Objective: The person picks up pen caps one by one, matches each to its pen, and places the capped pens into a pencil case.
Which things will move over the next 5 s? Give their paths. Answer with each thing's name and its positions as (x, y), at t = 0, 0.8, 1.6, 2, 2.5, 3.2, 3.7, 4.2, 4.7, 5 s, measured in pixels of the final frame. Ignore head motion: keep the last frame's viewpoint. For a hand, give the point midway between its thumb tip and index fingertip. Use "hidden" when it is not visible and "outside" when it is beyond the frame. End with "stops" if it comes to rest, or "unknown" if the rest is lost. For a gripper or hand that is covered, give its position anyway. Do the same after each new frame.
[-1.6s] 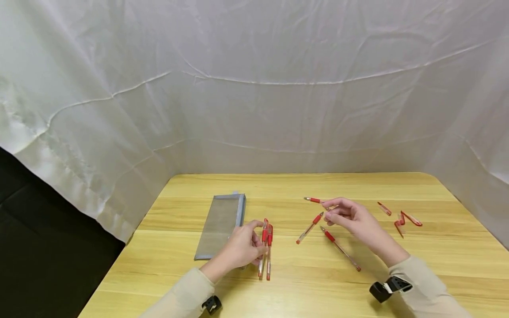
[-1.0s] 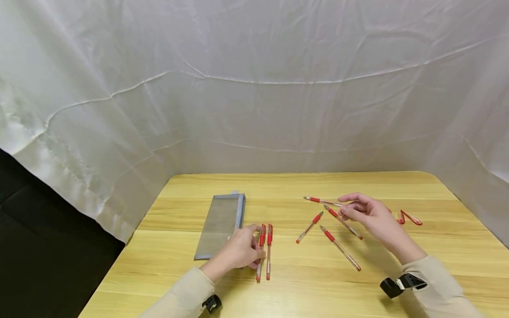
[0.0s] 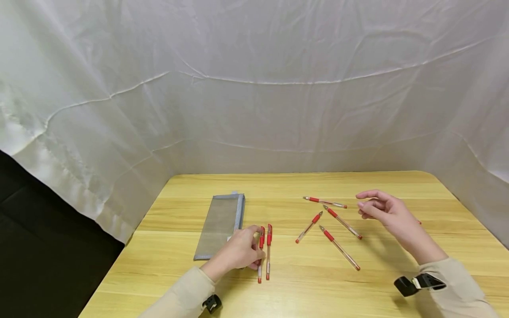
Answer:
red gel pen: (261, 254) (263, 255) (258, 275) stops
left hand: (266, 242) (267, 237) (294, 224) (301, 221) (305, 222) (310, 223) (313, 224) (312, 225) (309, 227) (309, 231)
right hand: (360, 202) (375, 203) (395, 202) (403, 201) (406, 208) (397, 221) (393, 222) (393, 223) (390, 223) (387, 220)

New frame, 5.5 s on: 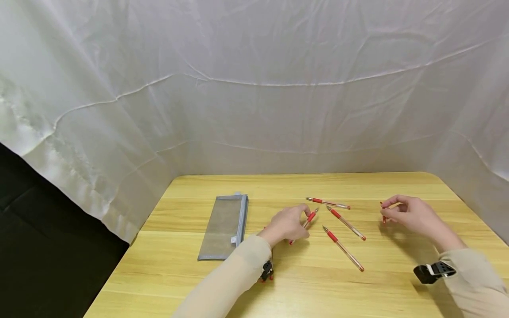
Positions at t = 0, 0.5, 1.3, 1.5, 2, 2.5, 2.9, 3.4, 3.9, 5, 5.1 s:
red gel pen: (305, 224) (305, 226) (316, 233) (319, 235) (322, 235) (323, 235) (323, 235) (324, 236) (321, 236) stops
red pen cap: (384, 217) (370, 211) (357, 204) (354, 205) (344, 207) (337, 210) (336, 210) (334, 210) (332, 211) stops
left hand: (310, 226) (311, 225) (320, 232) (323, 234) (327, 234) (328, 232) (329, 232) (332, 231) (328, 230) (328, 226) (328, 225)
right hand: (382, 210) (369, 202) (361, 195) (358, 197) (349, 201) (343, 205) (341, 206) (337, 206) (335, 208) (331, 208) (330, 207)

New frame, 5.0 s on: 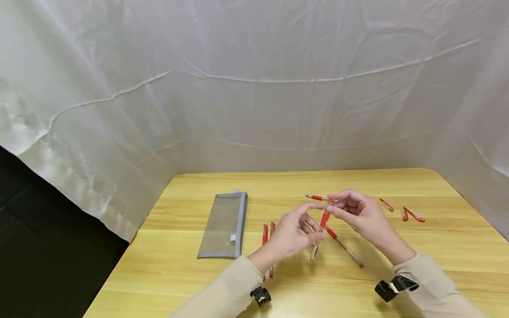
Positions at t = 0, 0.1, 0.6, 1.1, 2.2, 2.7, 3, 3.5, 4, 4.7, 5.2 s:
red gel pen: (320, 234) (320, 234) (315, 235) (299, 245) (284, 251) (283, 252) (282, 252) (281, 253) (282, 253) (281, 242) (281, 242)
red pen cap: (328, 207) (328, 207) (321, 211) (301, 220) (286, 233) (286, 236) hidden hidden hidden hidden (281, 232)
left hand: (327, 223) (327, 222) (322, 222) (305, 228) (289, 247) (287, 251) (286, 251) (285, 253) (286, 253) (300, 239) (318, 242)
right hand: (330, 205) (329, 205) (333, 199) (337, 204) (335, 214) (335, 214) (336, 213) (339, 211) (345, 209) (359, 205) (384, 197)

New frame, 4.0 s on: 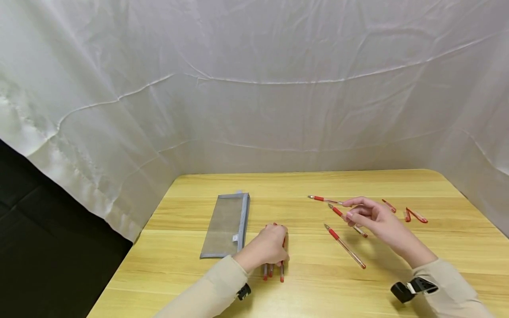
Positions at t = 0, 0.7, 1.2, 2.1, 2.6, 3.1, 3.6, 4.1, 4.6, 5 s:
red gel pen: (283, 254) (282, 240) stops
red gel pen: (345, 246) (345, 246) (345, 246) (345, 246) (345, 246) (347, 245) (341, 251) (334, 251) (325, 250) (318, 251)
left hand: (287, 253) (301, 240) (320, 242) (340, 241) (343, 240) (342, 247) (338, 246) (332, 246) (330, 242) (326, 247)
right hand: (346, 210) (360, 206) (385, 197) (415, 197) stops

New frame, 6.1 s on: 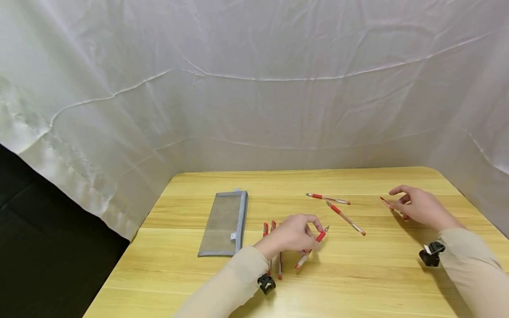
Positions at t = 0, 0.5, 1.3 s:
red gel pen: (313, 247) (306, 245) (300, 244)
left hand: (323, 242) (316, 240) (309, 239)

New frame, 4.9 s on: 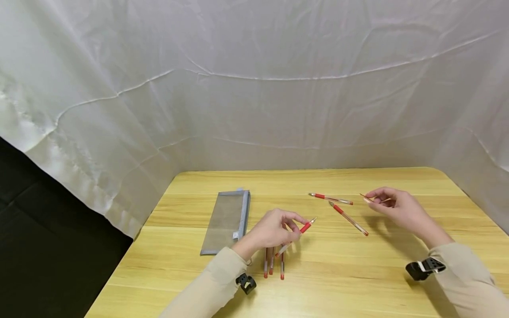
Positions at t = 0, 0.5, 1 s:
red pen cap: (368, 199) (358, 202) (347, 205)
right hand: (368, 201) (361, 205) (351, 208)

